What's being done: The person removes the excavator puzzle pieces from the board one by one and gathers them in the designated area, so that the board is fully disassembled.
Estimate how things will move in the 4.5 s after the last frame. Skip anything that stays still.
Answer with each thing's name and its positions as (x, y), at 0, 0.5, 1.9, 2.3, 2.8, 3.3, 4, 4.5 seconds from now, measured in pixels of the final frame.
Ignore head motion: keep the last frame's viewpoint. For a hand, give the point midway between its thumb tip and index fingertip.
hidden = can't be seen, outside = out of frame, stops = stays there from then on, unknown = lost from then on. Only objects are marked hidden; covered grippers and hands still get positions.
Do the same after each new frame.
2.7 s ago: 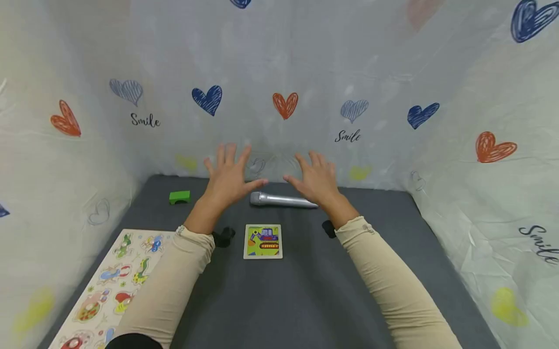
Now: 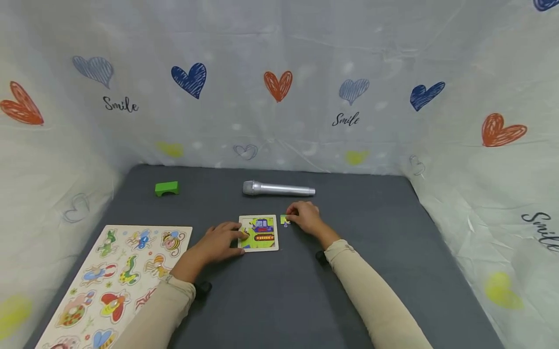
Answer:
green jigsaw edge piece with cab window: (259, 222) (259, 222) (259, 222) (271, 209) (297, 219) (295, 220) hidden hidden
right hand: (284, 216) (270, 216) (252, 219) (269, 208) (294, 214) (289, 215) (264, 226) (274, 212)

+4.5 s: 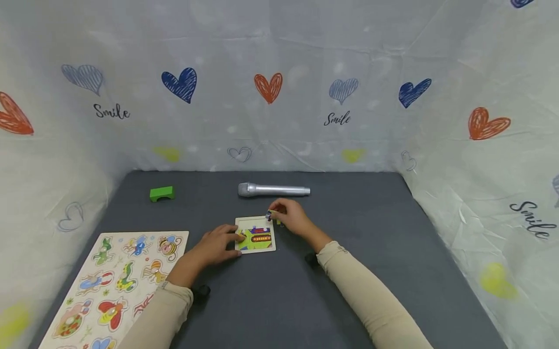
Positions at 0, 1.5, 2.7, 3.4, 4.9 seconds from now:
green jigsaw corner piece with purple cab: (270, 215) (290, 213) (306, 218) stops
green jigsaw edge piece with excavator bucket: (245, 234) (245, 234) (256, 223) (283, 232) hidden
right hand: (270, 213) (281, 214) (257, 219) (281, 227) (251, 229)

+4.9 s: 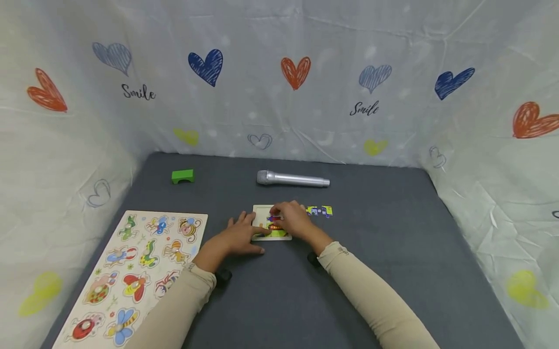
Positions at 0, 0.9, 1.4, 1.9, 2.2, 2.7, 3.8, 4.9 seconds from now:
purple and red jigsaw center piece: (273, 221) (273, 220) (273, 219) (316, 218) (316, 223) hidden (316, 222) (316, 222)
jigsaw edge piece with purple body and red track: (284, 224) (284, 224) (284, 224) (284, 224) (284, 224) (284, 224) (323, 216) (329, 221)
left hand: (265, 241) (266, 243) (266, 243) (265, 241) (265, 242) (266, 241) (265, 241) (255, 227)
right hand: (270, 219) (270, 215) (270, 216) (312, 210) (313, 215) (289, 220) (321, 211) (264, 226)

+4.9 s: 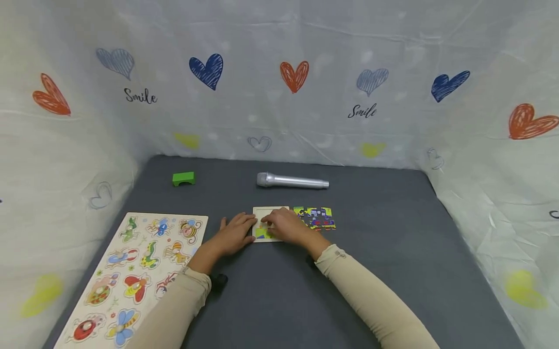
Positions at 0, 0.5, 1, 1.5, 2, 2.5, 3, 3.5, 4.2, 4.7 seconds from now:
green jigsaw corner piece with blue patch: (261, 233) (261, 232) (299, 231) (300, 239) stops
lime green jigsaw edge piece: (273, 236) (273, 236) (273, 236) (273, 236) (273, 236) (272, 234) (317, 233) (318, 239) stops
right hand: (264, 228) (260, 227) (295, 223) (295, 226) (272, 234) (274, 230) (314, 226) (302, 228) (283, 228) unknown

